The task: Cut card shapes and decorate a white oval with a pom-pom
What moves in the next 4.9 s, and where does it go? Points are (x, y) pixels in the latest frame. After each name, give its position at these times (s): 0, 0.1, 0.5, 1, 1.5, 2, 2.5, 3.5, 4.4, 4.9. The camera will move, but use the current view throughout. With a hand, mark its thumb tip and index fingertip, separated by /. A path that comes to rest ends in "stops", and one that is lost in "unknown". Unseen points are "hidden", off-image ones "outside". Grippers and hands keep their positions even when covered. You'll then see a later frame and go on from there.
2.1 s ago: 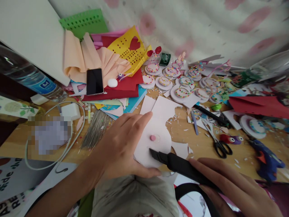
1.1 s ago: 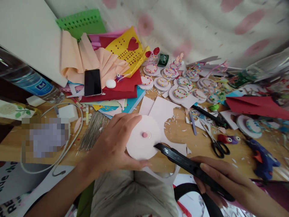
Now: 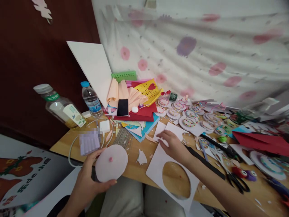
white card oval with pink pom-pom: (112, 163) (111, 167) (109, 171) (125, 166) (154, 165) (159, 170) (157, 169) (158, 165) (155, 156) (162, 153)
small white card scrap: (142, 158) (142, 158) (142, 158) (148, 153) (175, 164) (174, 167) (173, 168) (171, 168) (212, 137) (279, 154)
long pale pink paper piece: (150, 139) (150, 138) (150, 136) (146, 133) stops
left hand: (113, 173)/(103, 151) (113, 179)/(102, 154) (109, 185)/(101, 159) (130, 186)/(117, 152) (157, 191)/(150, 151) (161, 204)/(154, 152) (162, 202)/(151, 151) (162, 187)/(154, 147) (159, 171)/(150, 142) (168, 168)/(156, 140)
right hand: (160, 140)/(157, 138) (150, 137)/(149, 137) (151, 140)/(148, 138) (147, 156)/(147, 146) (179, 166)/(172, 159) (181, 166)/(175, 164) (179, 166)/(171, 164) (173, 164)/(168, 164) (217, 135)/(208, 132) unknown

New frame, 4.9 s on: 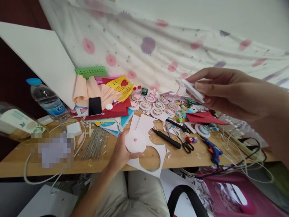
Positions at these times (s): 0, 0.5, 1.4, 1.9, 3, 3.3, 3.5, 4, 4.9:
white card oval with pink pom-pom: (135, 142) (169, 144) (175, 154) (168, 150) (157, 149) (159, 151) (160, 152) (158, 152) (155, 148)
small white card scrap: (192, 120) (240, 122) (192, 155) (177, 154) (192, 141) (178, 142) (173, 140) (169, 143) (165, 149)
left hand: (141, 153)/(129, 132) (178, 164)/(157, 130) (185, 176)/(170, 140) (177, 169)/(166, 136) (163, 172)/(153, 134) (166, 180)/(153, 136) (169, 178)/(151, 136) (166, 171)/(149, 138) (165, 163)/(152, 137)

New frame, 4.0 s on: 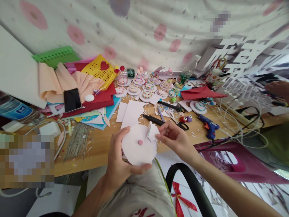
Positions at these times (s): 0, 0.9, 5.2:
white card oval with pink pom-pom: (140, 145) (137, 140) (114, 134)
small white card scrap: (153, 132) (149, 138) hidden
left hand: (150, 164)/(128, 130) (149, 155)/(130, 129) (180, 176)/(190, 159)
right hand: (156, 135)/(160, 132) (149, 144)/(156, 143) (186, 170)/(194, 186)

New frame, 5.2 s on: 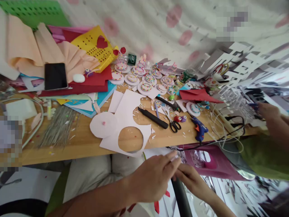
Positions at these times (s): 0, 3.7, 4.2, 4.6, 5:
white card oval with pink pom-pom: (103, 125) (74, 110) (62, 131) (64, 135) (79, 134)
white card sheet with oval hole: (125, 121) (125, 121) (122, 123) (135, 103) (142, 97)
left hand: (168, 176)/(181, 160) (39, 101)/(77, 105) (65, 145)/(40, 120) (67, 150)/(44, 125) (80, 149)/(63, 122)
right hand: (174, 170)/(178, 184) (170, 118)/(171, 116) (136, 127)/(138, 127) (146, 120)/(148, 119) (152, 111)/(157, 110)

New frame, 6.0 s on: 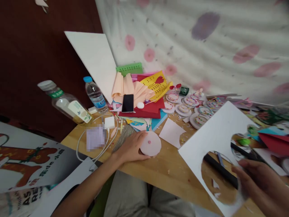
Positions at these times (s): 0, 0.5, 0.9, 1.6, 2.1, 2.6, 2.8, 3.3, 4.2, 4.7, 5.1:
white card oval with pink pom-pom: (150, 144) (142, 140) stops
white card sheet with oval hole: (214, 145) (186, 144) (178, 145) (179, 142) (185, 136) (189, 135) stops
long pale pink paper piece: (151, 131) (151, 131) (151, 131) (153, 130) (153, 129) (167, 163) (169, 170) stops
left hand: (149, 159)/(149, 134) (137, 140)/(137, 126) (118, 117)/(122, 117) (152, 131)/(152, 129) (156, 126)/(154, 124) (163, 160)/(164, 160) (167, 170)/(167, 172) (166, 175)/(169, 173) (169, 195)/(177, 174) (169, 193)/(177, 172) (165, 182)/(173, 172)
right hand: (233, 169)/(236, 165) (204, 161)/(206, 159) (198, 154)/(198, 154) (197, 148)/(196, 151) (200, 144)/(200, 147) (201, 144)/(200, 145) (201, 144)/(200, 146) (201, 144)/(201, 145) stops

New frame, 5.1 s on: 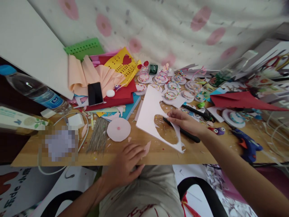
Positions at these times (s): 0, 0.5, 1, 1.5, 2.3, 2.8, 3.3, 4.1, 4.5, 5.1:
white card sheet with oval hole: (152, 114) (154, 113) (154, 114) (172, 115) (165, 110) (196, 84) (174, 105) (150, 129) stops
tiny pale pink paper scrap: (129, 139) (129, 139) (129, 139) (129, 139) (129, 139) (129, 139) (129, 139) (138, 141) (150, 153) (151, 144)
left hand: (141, 162)/(147, 151) (145, 139)/(149, 142) (115, 156)/(119, 154) (105, 167)/(109, 164) (133, 155)/(136, 165) (77, 186)/(83, 178) (72, 182)/(84, 168) (137, 141)/(137, 144) (148, 151)/(150, 159) (138, 157)/(142, 158)
right hand: (167, 118)/(168, 118) (167, 117)/(169, 118) (167, 118)/(169, 118) (174, 116)/(175, 116) (180, 121)/(183, 119) (196, 116)/(202, 111) unknown

